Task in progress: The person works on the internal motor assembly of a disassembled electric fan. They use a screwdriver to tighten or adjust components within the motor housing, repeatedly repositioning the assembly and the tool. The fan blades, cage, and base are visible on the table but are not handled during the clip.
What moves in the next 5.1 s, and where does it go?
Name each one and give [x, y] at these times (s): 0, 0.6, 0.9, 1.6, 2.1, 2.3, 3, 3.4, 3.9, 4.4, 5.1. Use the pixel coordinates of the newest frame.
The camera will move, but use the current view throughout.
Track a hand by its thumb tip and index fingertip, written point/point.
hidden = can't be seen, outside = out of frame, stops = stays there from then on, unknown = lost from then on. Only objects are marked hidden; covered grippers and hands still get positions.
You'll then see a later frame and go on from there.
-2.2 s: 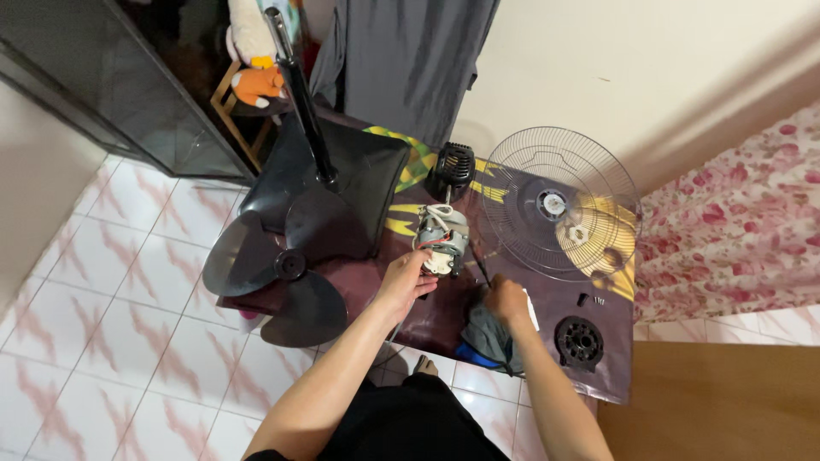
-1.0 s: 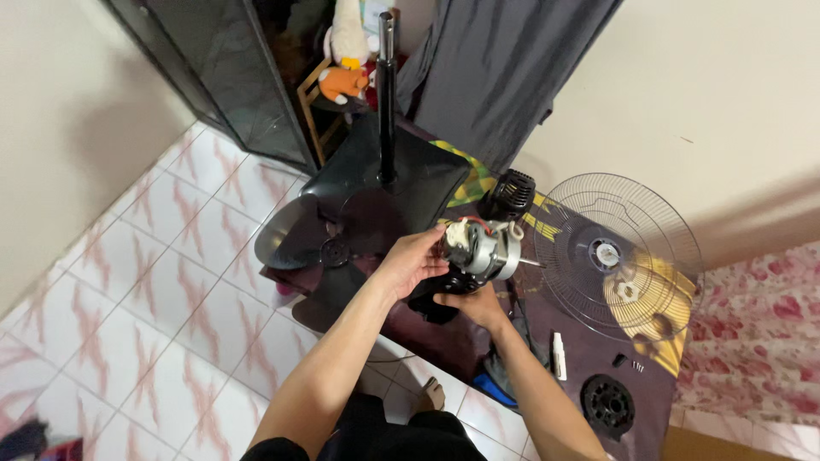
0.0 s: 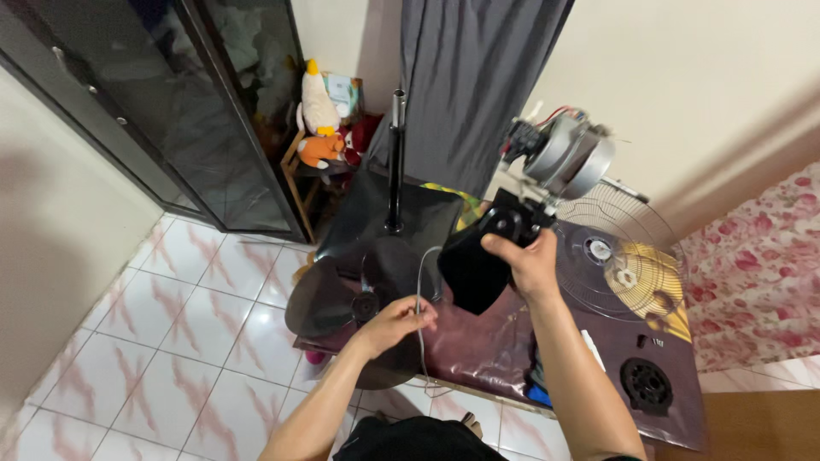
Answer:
fan motor assembly with black neck and cord: [536, 195] [556, 135] [562, 144] [490, 284] [468, 306] [473, 304] [479, 301] [491, 303] [504, 301] stops
left hand: [432, 314]/[437, 316] [362, 225]/[363, 212] [393, 241]/[402, 257] [480, 304]/[492, 294] [492, 328]/[491, 325] [494, 324]/[492, 321] [501, 315]/[498, 312] [508, 320]/[492, 307] [523, 319]/[498, 305] [526, 325]/[492, 306] [531, 327]/[492, 313]
right hand: [486, 241]/[494, 213] [485, 179]/[498, 156] [498, 195]/[510, 160] [497, 347]/[480, 304] [488, 349]/[470, 330] [486, 345]/[472, 324] [495, 342]/[477, 320] [503, 341]/[482, 318] [517, 342]/[505, 319] [528, 330]/[528, 315] [530, 331]/[529, 317]

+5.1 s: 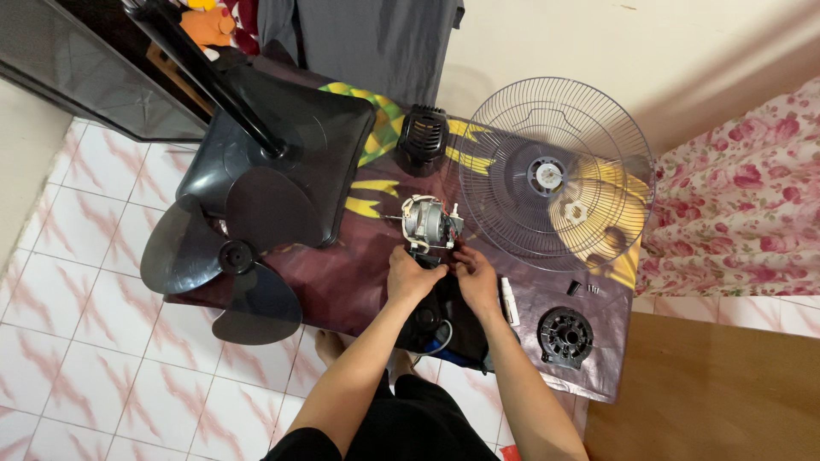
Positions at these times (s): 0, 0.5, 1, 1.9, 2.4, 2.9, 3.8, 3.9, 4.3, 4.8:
fan motor assembly with black neck and cord: [427, 238] [427, 238] [426, 238] [423, 237] [427, 236] [420, 235] [417, 234] [420, 237] [425, 240] [391, 235]
black vented motor cover: [422, 138] [422, 138] [422, 138] [422, 138] [420, 133] [479, 153] [496, 268] [498, 262] [498, 252] [515, 202]
left hand: [445, 270]/[406, 252] [448, 271]/[404, 250] [443, 273]/[405, 252] [441, 274]/[402, 253] [442, 275]/[403, 250] [431, 274]/[403, 245] [429, 275]/[398, 244] [428, 281]/[399, 247] [430, 284]/[403, 247] [411, 274]/[375, 247]
right hand: [459, 264]/[462, 247] [465, 263]/[467, 246] [474, 265]/[482, 258] [465, 266]/[475, 255] [397, 148]/[432, 102] [502, 144]/[523, 123] [532, 259]/[510, 270] [536, 251]/[510, 262] [532, 232]/[508, 251] [515, 230]/[554, 213]

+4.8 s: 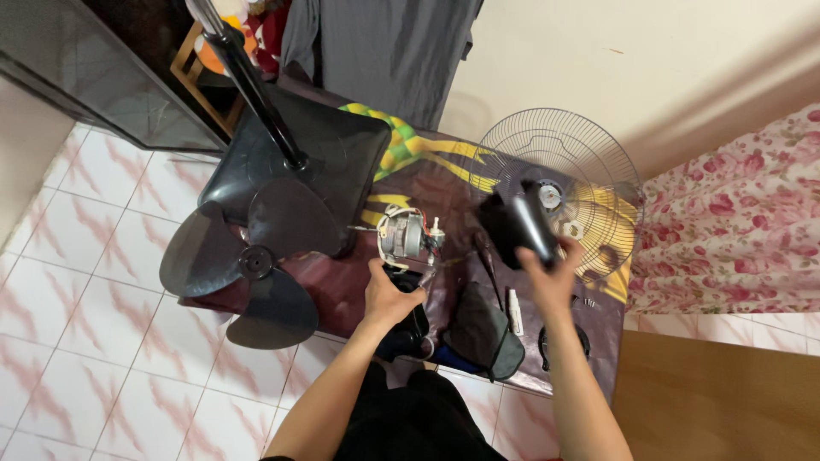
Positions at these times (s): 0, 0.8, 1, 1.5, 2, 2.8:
fan motor assembly with black neck and cord: [404, 251] [390, 244] [395, 249] [404, 251] [423, 250] [424, 250]
black vented motor cover: [519, 225] [442, 187] stops
left hand: [422, 289]/[387, 261] [412, 283]/[375, 261] [414, 285]/[378, 259] [414, 291]/[391, 264] [428, 289]/[411, 267] [432, 284]/[409, 258]
right hand: [523, 250]/[557, 236] [424, 229]/[429, 218] [422, 228]/[416, 228] [425, 233]/[418, 234] [451, 240]/[439, 242] [450, 248]/[455, 241]

